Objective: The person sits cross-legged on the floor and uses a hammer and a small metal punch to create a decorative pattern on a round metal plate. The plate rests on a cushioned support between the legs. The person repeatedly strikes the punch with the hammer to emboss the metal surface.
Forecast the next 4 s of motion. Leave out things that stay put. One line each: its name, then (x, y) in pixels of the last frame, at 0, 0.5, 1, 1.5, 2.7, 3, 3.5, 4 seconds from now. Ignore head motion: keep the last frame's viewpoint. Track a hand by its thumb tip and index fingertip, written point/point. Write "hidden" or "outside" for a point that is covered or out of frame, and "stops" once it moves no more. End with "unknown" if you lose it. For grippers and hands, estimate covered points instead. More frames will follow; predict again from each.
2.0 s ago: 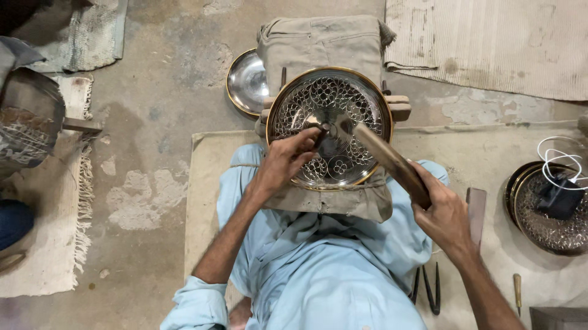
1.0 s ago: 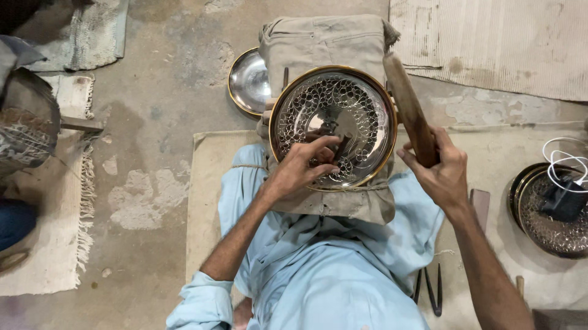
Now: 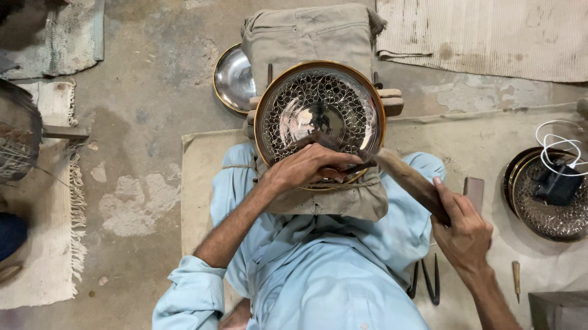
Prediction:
wooden mallet stick: (421, 190) (425, 194) (434, 182) (433, 185) (410, 178) (410, 152) (415, 119) (421, 132)
small metal punch: (356, 168) (359, 170) (349, 161) (352, 166) (347, 160) (335, 148) (316, 143) (323, 141)
left hand: (343, 177)/(364, 158) (341, 176)/(363, 161) (335, 174)/(355, 152) (337, 177)/(359, 158) (322, 173)/(349, 149) (327, 167)/(331, 140) (323, 161)/(314, 137) (330, 163)/(321, 134)
right hand: (437, 213)/(438, 181) (428, 214)/(441, 182) (426, 208)/(448, 169) (423, 213)/(447, 175) (423, 204)/(419, 164) (426, 174)/(415, 136) (424, 132)/(387, 108) (430, 146)/(398, 121)

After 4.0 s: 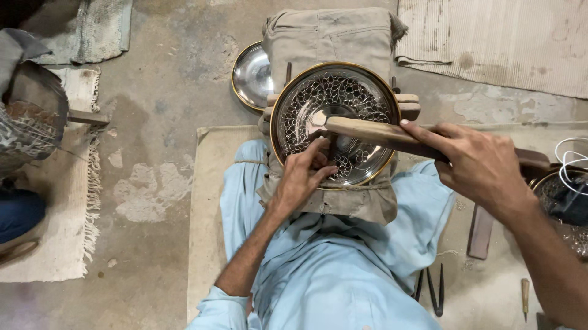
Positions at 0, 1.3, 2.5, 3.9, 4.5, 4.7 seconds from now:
wooden mallet stick: (432, 144) (416, 229) (429, 228) (417, 131) stops
small metal punch: (331, 147) (361, 193) (359, 185) (321, 144) stops
left hand: (336, 169)/(329, 139) (338, 187)/(364, 183) (338, 181)/(365, 176) (325, 165)/(316, 139) stops
right hand: (440, 159)/(409, 131) (414, 244)/(428, 219) (415, 231)/(443, 207) (422, 143)/(401, 112) (420, 138)/(392, 111) (421, 138)/(393, 113)

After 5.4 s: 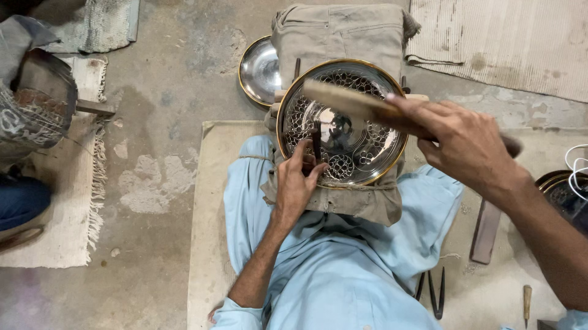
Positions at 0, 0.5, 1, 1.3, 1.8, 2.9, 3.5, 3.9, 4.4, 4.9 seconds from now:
wooden mallet stick: (409, 117) (417, 118) (419, 140) (430, 142) (435, 204) (416, 236) (442, 193) (431, 184) (406, 185) (406, 160)
small metal punch: (317, 141) (323, 141) (332, 144) (343, 150) (358, 170) (359, 166) (355, 143) (366, 156) (361, 157) (351, 141)
left hand: (327, 165)/(314, 142) (332, 166)/(320, 137) (333, 167)/(331, 144) (333, 169)/(341, 145) (339, 175)/(361, 162) (339, 168)/(366, 158) (342, 156)/(359, 134) (343, 165)/(368, 150) (340, 157)/(367, 150) (339, 155)/(352, 131)
right hand: (418, 134)/(392, 98) (429, 132)/(410, 95) (427, 159)/(408, 121) (429, 174)/(441, 129) (422, 229)/(450, 192) (408, 252)/(429, 228) (417, 231)/(443, 214) (407, 215)/(427, 204) (407, 218)/(422, 200) (426, 198)/(434, 172)

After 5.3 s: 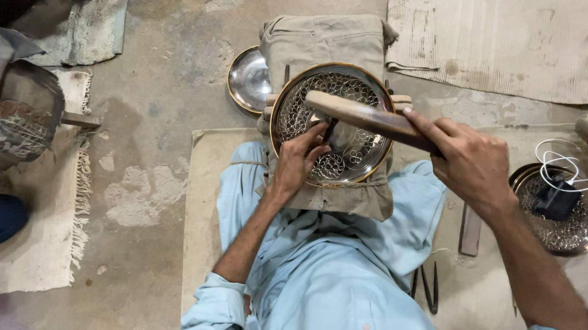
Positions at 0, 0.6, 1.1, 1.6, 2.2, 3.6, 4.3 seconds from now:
wooden mallet stick: (397, 128) (379, 105) (394, 113) (410, 130) (417, 145) (418, 125) (420, 174)
small metal punch: (329, 131) (314, 132) (316, 132) (337, 134) (349, 139) (335, 131) (357, 142)
left hand: (328, 147)/(325, 123) (324, 145)/(314, 125) (326, 147)/(317, 125) (332, 149)/(335, 127) (337, 153)/(350, 130) (336, 148)/(333, 120) (344, 157)/(359, 130)
right hand: (434, 151)/(415, 117) (414, 129)/(399, 92) (413, 114)/(378, 95) (434, 141)/(411, 115) (423, 174)/(430, 136) (435, 152)/(430, 107) (432, 196)/(433, 157)

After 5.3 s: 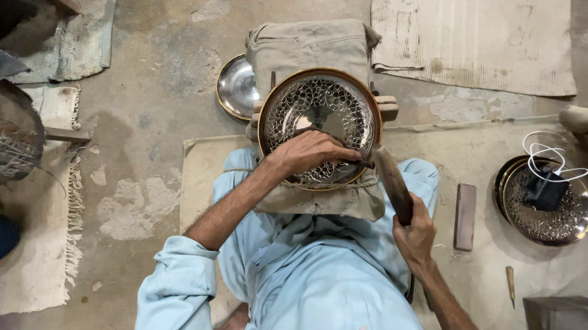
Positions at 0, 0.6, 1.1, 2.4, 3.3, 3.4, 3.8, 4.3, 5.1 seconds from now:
wooden mallet stick: (398, 192) (423, 190) (414, 187) (402, 147) (399, 124) (396, 122) (400, 132) (401, 125) (392, 110)
small metal punch: (356, 162) (354, 156) (351, 152) (308, 124) (315, 125) (318, 125) (330, 130) (326, 127) (307, 123)
left hand: (341, 156)/(362, 154) (337, 159)/(358, 148) (332, 157)/(356, 146) (312, 140)/(307, 116) (315, 142)/(310, 115) (317, 143)/(315, 117) (319, 145)/(328, 121) (317, 144)/(324, 117) (310, 140)/(302, 115)
right hand: (397, 215)/(409, 195) (400, 207)/(415, 196) (400, 206)/(413, 189) (398, 176)/(410, 140) (408, 138)/(386, 110) (409, 133)/(395, 102) (409, 160)/(409, 119) (410, 154)/(413, 113) (409, 124)/(387, 88)

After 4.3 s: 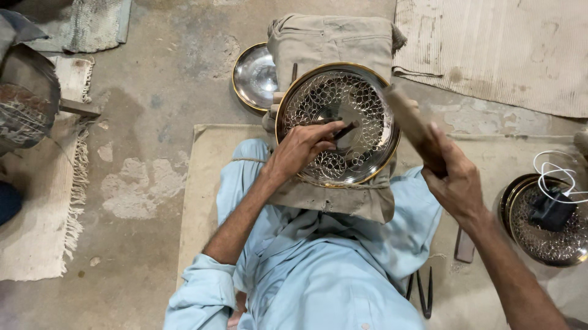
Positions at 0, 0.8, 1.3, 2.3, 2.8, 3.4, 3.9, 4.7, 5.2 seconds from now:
wooden mallet stick: (421, 138) (417, 122) (423, 133) (414, 153) (419, 122) (405, 111) (397, 113) (429, 186) (440, 172)
small metal punch: (344, 131) (325, 125) (330, 125) (343, 133) (318, 128) (317, 127) (317, 127) (363, 140) (369, 148)
left hand: (333, 147)/(343, 121) (326, 143)/(320, 117) (328, 144)/(329, 116) (329, 149)/(341, 125) (323, 140)/(319, 118) (323, 142)/(317, 121) (323, 141)/(317, 120) (351, 154)/(365, 131) (353, 159)/(373, 140)
right hand: (426, 167)/(436, 127) (432, 138)/(415, 99) (434, 142)/(410, 113) (426, 167)/(421, 135) (426, 126)/(391, 110) (415, 123)/(401, 91) (413, 132)/(406, 92) (407, 214)/(416, 209) (416, 193)/(437, 185)

